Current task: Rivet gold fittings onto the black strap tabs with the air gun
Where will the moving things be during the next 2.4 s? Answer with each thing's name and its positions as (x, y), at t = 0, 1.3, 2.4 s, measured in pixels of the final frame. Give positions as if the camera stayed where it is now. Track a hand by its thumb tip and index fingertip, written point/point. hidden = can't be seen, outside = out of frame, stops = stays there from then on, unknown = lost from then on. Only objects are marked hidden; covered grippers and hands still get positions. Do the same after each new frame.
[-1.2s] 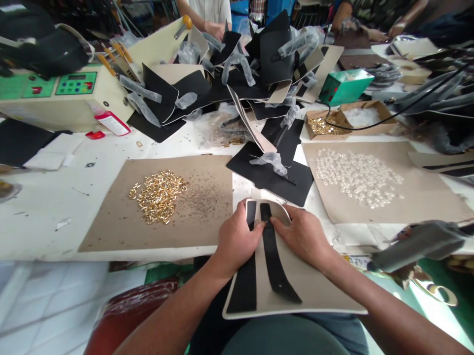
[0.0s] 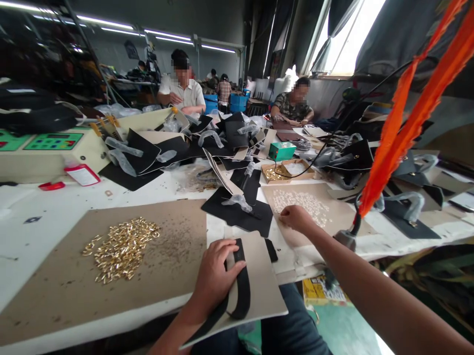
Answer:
beige panel with black straps: (244, 284) (251, 292) (250, 291)
right hand: (283, 219)/(283, 221) (241, 255)/(243, 261) (243, 256)/(245, 261)

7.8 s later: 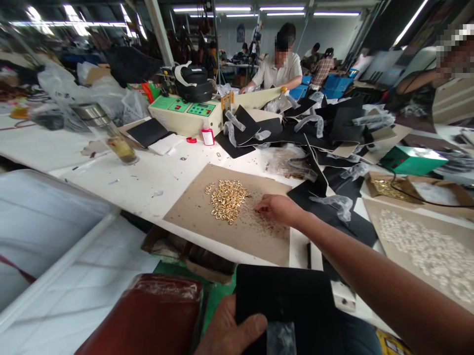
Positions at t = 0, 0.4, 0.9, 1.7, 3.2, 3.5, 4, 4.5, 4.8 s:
beige panel with black straps: (285, 306) (292, 321) (298, 323) (308, 329) outside outside (350, 331) (345, 322) (343, 319)
small gold fitting: hidden (274, 212) (326, 248) (327, 251) (438, 310) hidden hidden hidden hidden
left hand: (267, 317)/(281, 297) (279, 325)/(279, 307) (288, 324)/(282, 308) (299, 333)/(290, 317) outside/(359, 318) (350, 320)/(316, 269) (336, 260)/(325, 244) (325, 251)/(320, 241) (324, 251)/(320, 239)
right hand: (264, 213)/(258, 213) (275, 215)/(277, 215) (331, 253)/(334, 257) (333, 256)/(326, 256) outside/(359, 329) outside/(370, 331) (350, 263)/(354, 276) (341, 254)/(345, 263) (339, 254)/(345, 261)

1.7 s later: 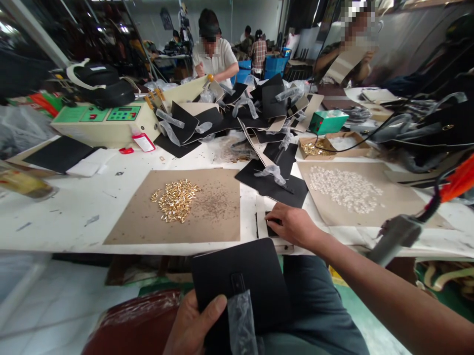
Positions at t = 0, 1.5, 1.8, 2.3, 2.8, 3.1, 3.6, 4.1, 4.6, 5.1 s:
beige panel with black straps: (241, 288) (281, 318) (293, 322) (283, 273) (281, 268) (281, 267) (282, 268) (278, 262) (276, 254) (277, 254)
small gold fitting: (267, 218) (297, 234) hidden hidden hidden hidden hidden hidden hidden hidden
left hand: (227, 295)/(230, 285) (259, 325)/(258, 262) (266, 266)/(246, 237) (270, 223)/(261, 214) (264, 219)/(259, 212) (264, 219)/(259, 211) (264, 220)/(258, 208) (270, 219)/(273, 212) stops
right hand: (270, 221)/(267, 223) (270, 310)/(254, 271) (302, 276)/(281, 267) (280, 221)/(286, 230) (277, 217)/(283, 222) (276, 217)/(283, 221) (277, 217)/(283, 220) (275, 215)/(278, 213) (352, 210)/(347, 202) (360, 208)/(353, 209)

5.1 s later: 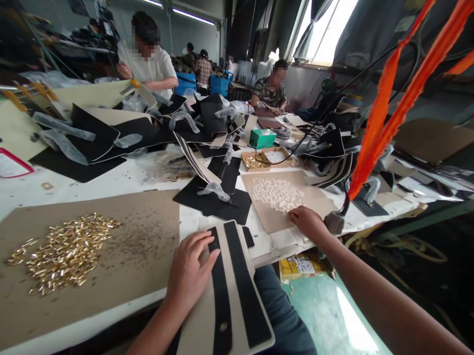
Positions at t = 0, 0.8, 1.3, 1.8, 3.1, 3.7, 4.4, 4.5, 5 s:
beige panel with black straps: (224, 291) (223, 295) (225, 290) (224, 294) (223, 299) (224, 302) (226, 305) (226, 306) (228, 310)
right hand: (292, 215)/(289, 216) (277, 224)/(273, 225) (272, 223)/(270, 225) (274, 225)/(274, 226) (276, 225)/(276, 229) (276, 231)/(275, 234) (242, 242)/(241, 246) (223, 248)/(223, 254) (215, 247)/(221, 249)

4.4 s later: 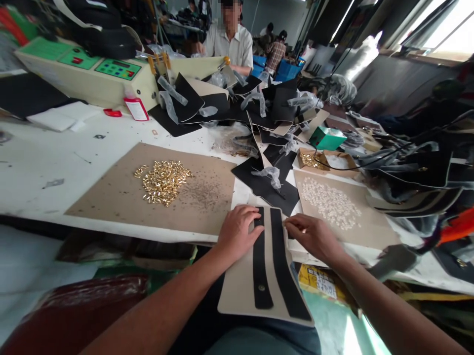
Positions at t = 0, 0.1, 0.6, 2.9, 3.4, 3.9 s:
gray air gun: (393, 262) (393, 262) (393, 262) (305, 189) (294, 195) hidden
right hand: (289, 225)/(285, 229) (272, 223)/(269, 229) (262, 220)/(266, 224) (264, 197)/(270, 204) (255, 205)/(263, 210) unknown

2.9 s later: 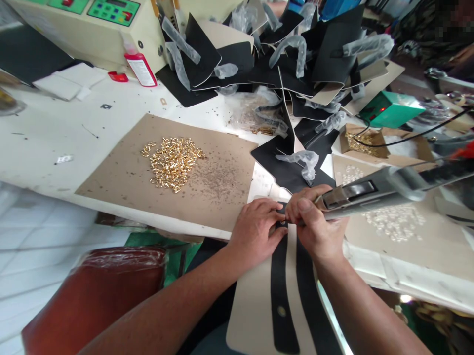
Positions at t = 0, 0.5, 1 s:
gray air gun: (367, 192) (343, 196) hidden
right hand: (300, 199)/(306, 208) (283, 207)/(292, 214) unknown

